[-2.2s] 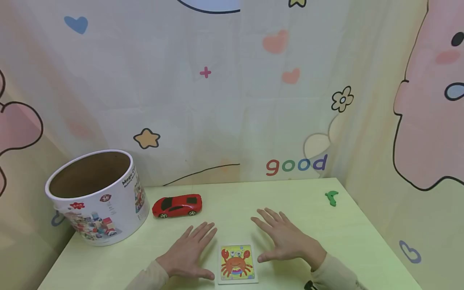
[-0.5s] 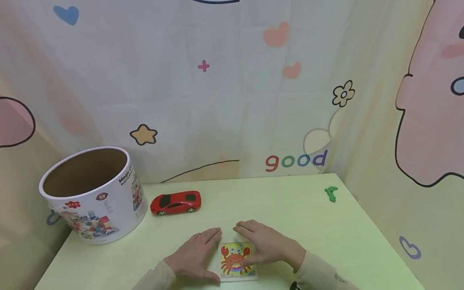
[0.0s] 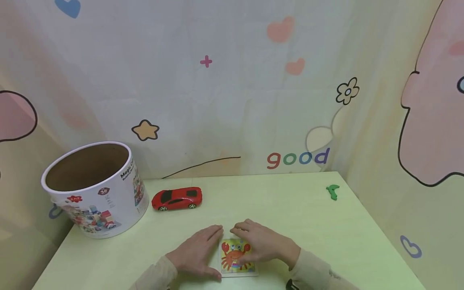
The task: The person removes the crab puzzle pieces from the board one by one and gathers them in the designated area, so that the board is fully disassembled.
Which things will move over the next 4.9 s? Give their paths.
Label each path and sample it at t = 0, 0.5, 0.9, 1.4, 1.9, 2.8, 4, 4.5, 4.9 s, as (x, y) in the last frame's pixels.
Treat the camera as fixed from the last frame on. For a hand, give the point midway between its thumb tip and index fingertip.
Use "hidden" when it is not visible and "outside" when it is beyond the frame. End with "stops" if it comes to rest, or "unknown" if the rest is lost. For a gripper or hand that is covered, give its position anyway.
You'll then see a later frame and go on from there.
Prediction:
right hand: (235, 240) (232, 239) (230, 238) stops

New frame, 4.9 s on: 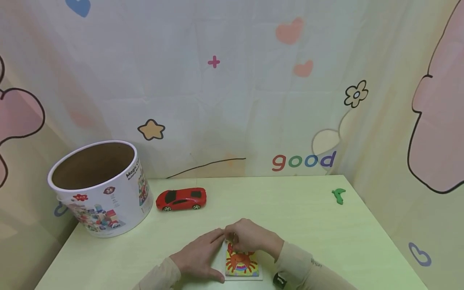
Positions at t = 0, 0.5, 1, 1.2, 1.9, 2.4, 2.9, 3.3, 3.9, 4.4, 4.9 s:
yellow puzzle piece with red crab claw: (231, 246) (230, 246) (230, 246) (231, 246) (231, 244) (235, 243) (247, 239) (253, 237) (259, 236) (263, 238) (265, 240)
right hand: (232, 239) (232, 239) (230, 242) (230, 242) (230, 241) (234, 238) (245, 233) (250, 231) (256, 232) (258, 233) (262, 233)

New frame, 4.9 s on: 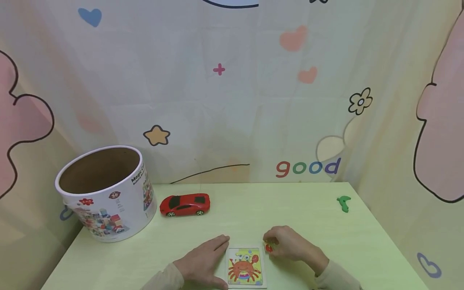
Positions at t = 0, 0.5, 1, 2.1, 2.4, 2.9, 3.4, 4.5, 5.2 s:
right hand: (266, 240) (268, 242) (269, 243) (270, 245) (270, 245) (262, 238) (254, 240) (244, 245) (242, 248)

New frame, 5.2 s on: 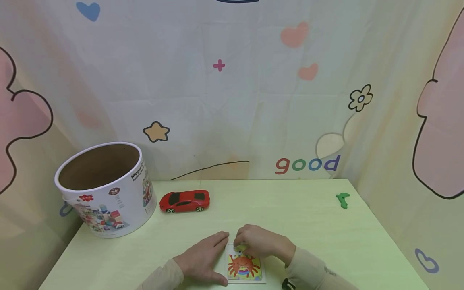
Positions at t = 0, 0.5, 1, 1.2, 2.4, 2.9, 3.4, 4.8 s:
yellow puzzle piece with crab eyes: (241, 250) (241, 249) (241, 249) (240, 249) (241, 248) (244, 246) (245, 245) (254, 239)
right hand: (241, 244) (240, 243) (239, 246) (239, 246) (239, 245) (240, 244) (241, 242) (251, 234)

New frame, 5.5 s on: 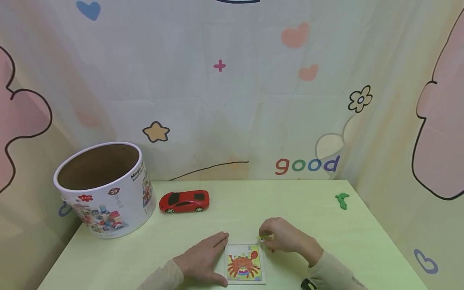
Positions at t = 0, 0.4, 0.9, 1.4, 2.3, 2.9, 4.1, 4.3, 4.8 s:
yellow puzzle piece with crab eyes: (264, 238) (272, 236) (279, 238) (283, 240) (285, 243) (286, 244) hidden hidden hidden
right hand: (263, 233) (268, 232) (276, 233) (279, 235) (282, 238) (282, 239) (264, 236) (261, 236) (256, 239)

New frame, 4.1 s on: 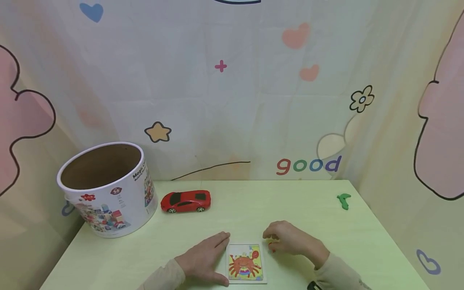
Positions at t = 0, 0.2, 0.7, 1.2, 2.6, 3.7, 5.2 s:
right hand: (266, 236) (262, 236) (257, 239) (254, 241) stops

